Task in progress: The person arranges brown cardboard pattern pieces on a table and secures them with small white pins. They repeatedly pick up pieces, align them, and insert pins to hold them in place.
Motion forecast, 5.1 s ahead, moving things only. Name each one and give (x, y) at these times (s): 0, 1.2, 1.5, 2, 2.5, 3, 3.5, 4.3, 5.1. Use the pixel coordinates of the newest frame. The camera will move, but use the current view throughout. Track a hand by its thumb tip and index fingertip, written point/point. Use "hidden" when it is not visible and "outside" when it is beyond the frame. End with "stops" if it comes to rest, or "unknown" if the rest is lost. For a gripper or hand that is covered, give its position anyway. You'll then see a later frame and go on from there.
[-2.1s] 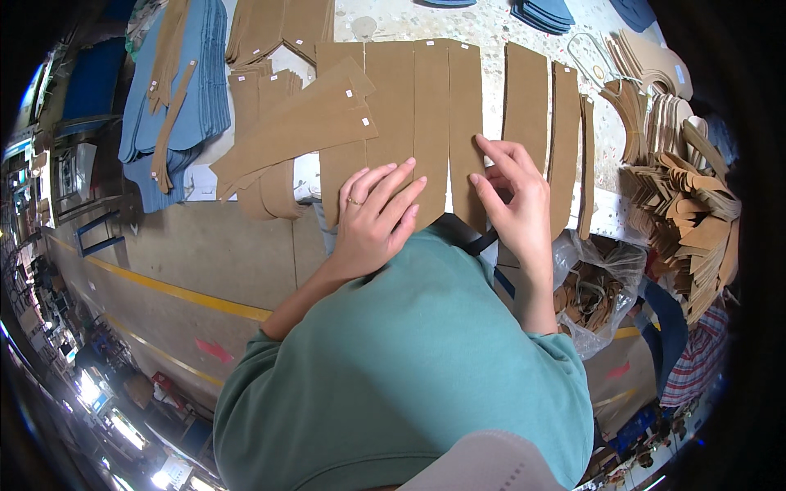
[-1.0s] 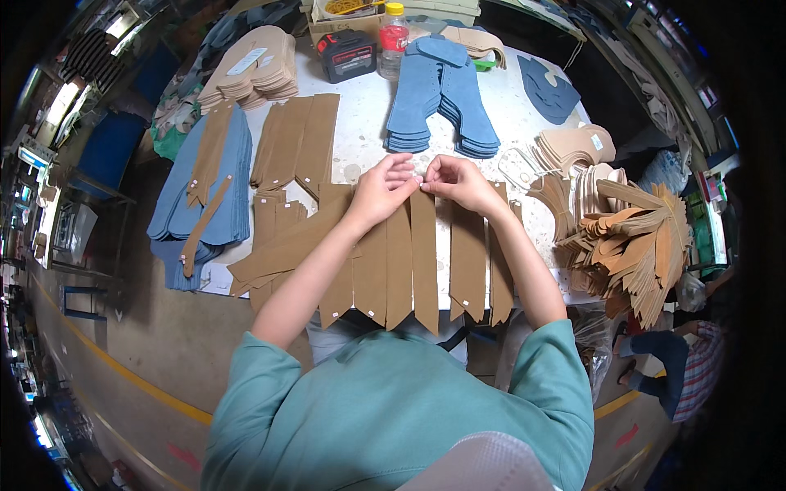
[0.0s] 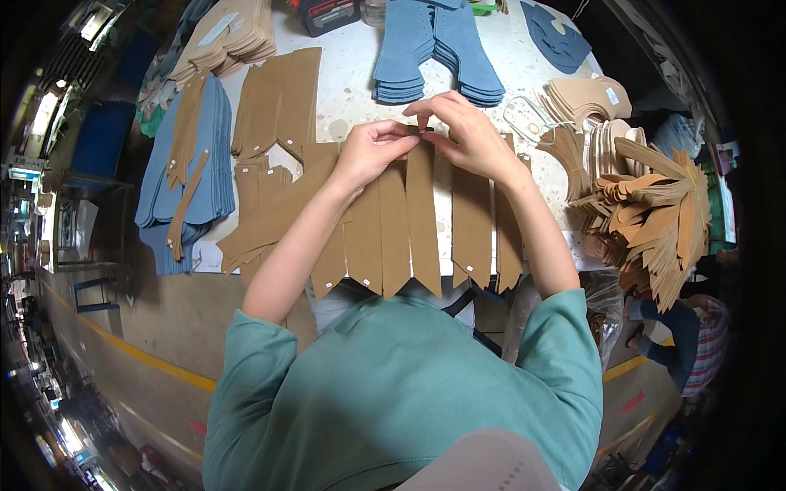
left hand: (415, 140)/(416, 135) (394, 142)/(399, 136) (395, 150)/(399, 145) (402, 152)/(404, 146) (414, 143)/(416, 140) (417, 146)/(419, 145) (417, 138)/(423, 141) (409, 138)/(422, 133) (389, 155)/(379, 132)
right hand: (430, 134)/(411, 113) (415, 147)/(401, 125) (417, 154)/(400, 129) (418, 151)/(400, 124) (437, 139)/(414, 114) (439, 144)/(408, 121) (436, 137)/(431, 125) (387, 158)/(376, 131) (412, 125)/(399, 113)

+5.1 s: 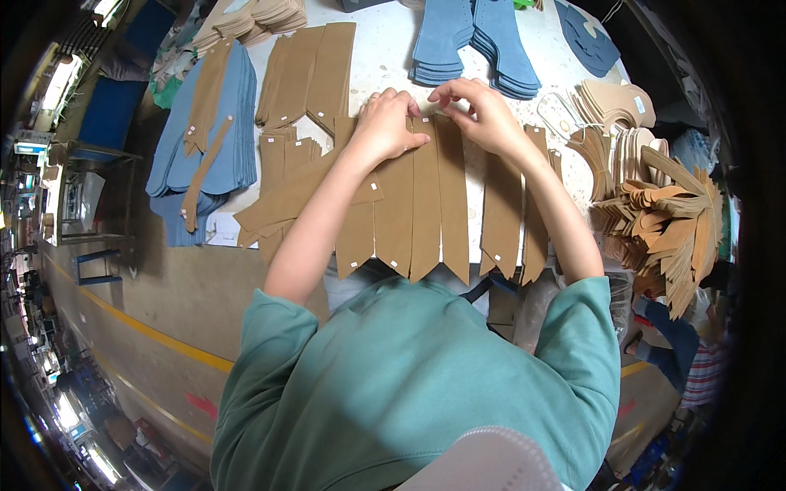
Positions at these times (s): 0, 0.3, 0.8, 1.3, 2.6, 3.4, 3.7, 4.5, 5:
small white sticker: hidden (400, 138) (393, 132) (396, 136) (394, 134) (398, 136) (399, 137) (347, 156) (300, 176)
small white sticker: (426, 119) (428, 117) (432, 114) (432, 116) hidden hidden hidden (413, 128) (325, 151)
left hand: (420, 137)/(410, 113) (425, 129)/(414, 120) (428, 123)/(423, 119) (427, 126)/(422, 119) (422, 113)/(419, 120) (423, 118)/(423, 124) (420, 117)/(416, 120) (419, 100)/(403, 75) (331, 116)/(329, 111)
right hand: (448, 108)/(436, 95) (442, 116)/(433, 96) (438, 115)/(442, 99) (438, 115)/(442, 101) (437, 117)/(439, 97) (442, 123)/(438, 111) (444, 126)/(439, 116) (428, 112)/(437, 94) (409, 147)/(401, 133)

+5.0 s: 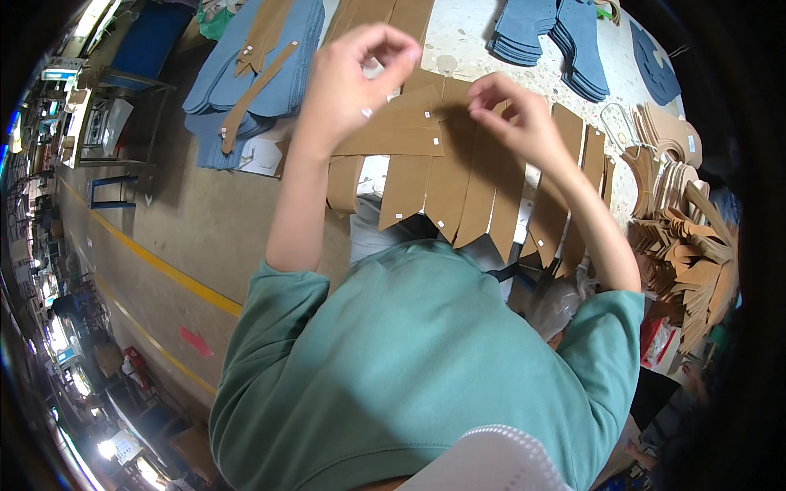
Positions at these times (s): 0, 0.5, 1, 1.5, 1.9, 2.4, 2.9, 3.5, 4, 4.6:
brown notched pattern strip: (375, 123) (351, 129) (347, 136) (347, 123) (339, 118) (344, 119) (345, 115) (351, 118) (357, 129) (357, 125)
small white sticker: (366, 112) (367, 121) (368, 129) (369, 136) (358, 130) (363, 136) (368, 135) (376, 130) (377, 142) (361, 121)
small white sticker: (392, 96) (390, 107) (389, 117) (388, 125) (378, 122) hidden hidden hidden hidden hidden
small white sticker: (427, 114) (427, 114) (428, 114) (423, 98) (405, 88) hidden hidden hidden hidden hidden
left hand: (413, 59)/(412, 54) (419, 136)/(416, 129) (420, 133)/(415, 124) (411, 95)/(407, 94) (411, 104)/(413, 90) (404, 109)/(402, 99) (413, 109)/(416, 101) (421, 106)/(417, 100) (426, 128)/(426, 116) (394, 58)/(442, 73)
right hand: (478, 113)/(473, 97) (445, 140)/(436, 119) (447, 134)/(439, 110) (439, 113)/(439, 105) (421, 98)/(419, 88) (426, 109)/(427, 103) (428, 108)/(433, 99) (435, 95)/(443, 92) (459, 74)/(468, 71) (453, 91)/(460, 84)

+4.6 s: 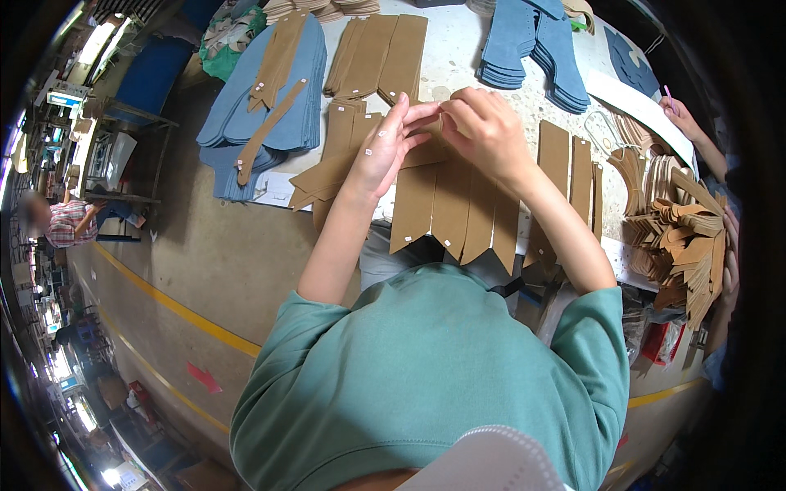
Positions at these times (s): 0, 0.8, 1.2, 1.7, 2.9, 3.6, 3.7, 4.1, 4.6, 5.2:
brown notched pattern strip: (362, 157) (365, 156) (365, 156) (365, 156) (365, 156) (353, 155) (353, 155) (355, 155) (356, 154) (341, 150)
small white sticker: (368, 152) hidden hidden hidden (395, 165) (393, 160) (394, 159) (394, 161) (388, 166) (357, 159)
left hand: (395, 93)/(437, 103) (502, 192)/(499, 153) (502, 205)/(505, 166) (503, 206)/(506, 168) (420, 145)/(412, 133) (420, 133)/(412, 107) (420, 133)/(414, 106) (421, 134)/(413, 106) (417, 137)/(410, 104) (396, 125)/(386, 98)
right hand: (449, 119)/(455, 112) (504, 99)/(506, 96) (510, 116)/(511, 114) (520, 122)/(512, 117) (433, 143)/(431, 130) (433, 131)/(427, 113) (435, 132)/(423, 111) (434, 134)/(421, 110) (434, 138)/(425, 121) (416, 137)/(415, 123)

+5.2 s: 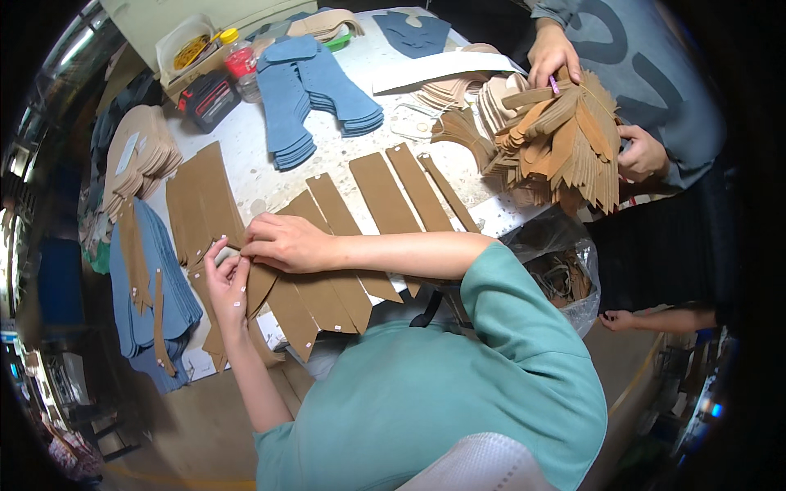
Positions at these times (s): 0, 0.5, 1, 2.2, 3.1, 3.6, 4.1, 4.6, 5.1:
brown notched pattern strip: (224, 301) (224, 302) (233, 298) (237, 297) (249, 292) stops
brown notched pattern strip: (252, 301) (252, 300) (246, 310) (240, 317) (234, 332) stops
small white sticker: (236, 303) (243, 298) (250, 293) (259, 288) hidden hidden hidden hidden hidden
left hand: (244, 257)/(225, 239) (247, 257)/(225, 237) (253, 252)/(235, 234) (258, 250)/(240, 237) (334, 278)/(307, 257) unknown
right hand: (260, 261)/(251, 251) (259, 260)/(258, 247) (267, 249)/(247, 241) (277, 241)/(271, 241) (288, 199)/(257, 203) (286, 198)/(259, 204) (303, 174)/(276, 179) (308, 180)/(284, 191) (299, 182)/(278, 185)

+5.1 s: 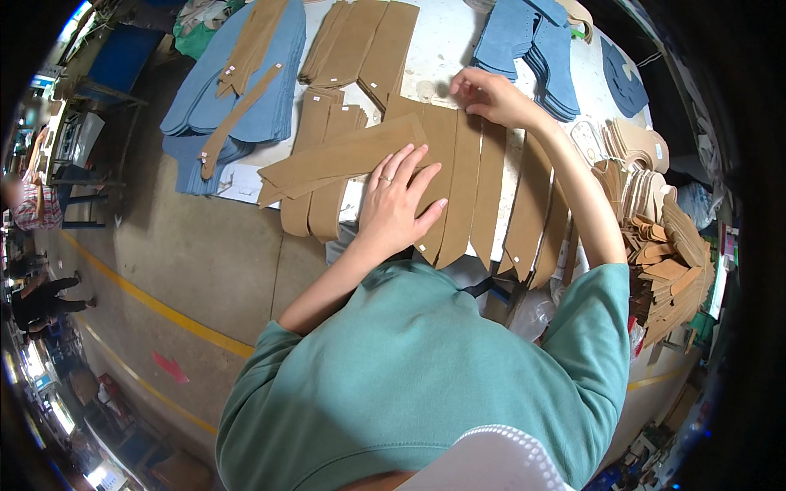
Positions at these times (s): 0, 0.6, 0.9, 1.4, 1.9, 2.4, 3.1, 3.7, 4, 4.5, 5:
small white sticker: hidden hidden hidden (288, 233) (354, 247) (371, 234) hidden hidden (379, 186) (397, 155) (412, 130)
small white sticker: hidden hidden hidden (302, 215) (373, 230) hidden hidden hidden hidden hidden (427, 154)
right hand: (471, 100)/(453, 87) (493, 108)/(480, 105) (435, 130)/(429, 118) (439, 153)/(432, 140) (429, 237)/(426, 225) (398, 232)/(406, 223) (437, 151)/(435, 149) (445, 171)/(433, 157) (425, 163)/(422, 150) (409, 198)/(408, 186) (417, 128)/(420, 125)

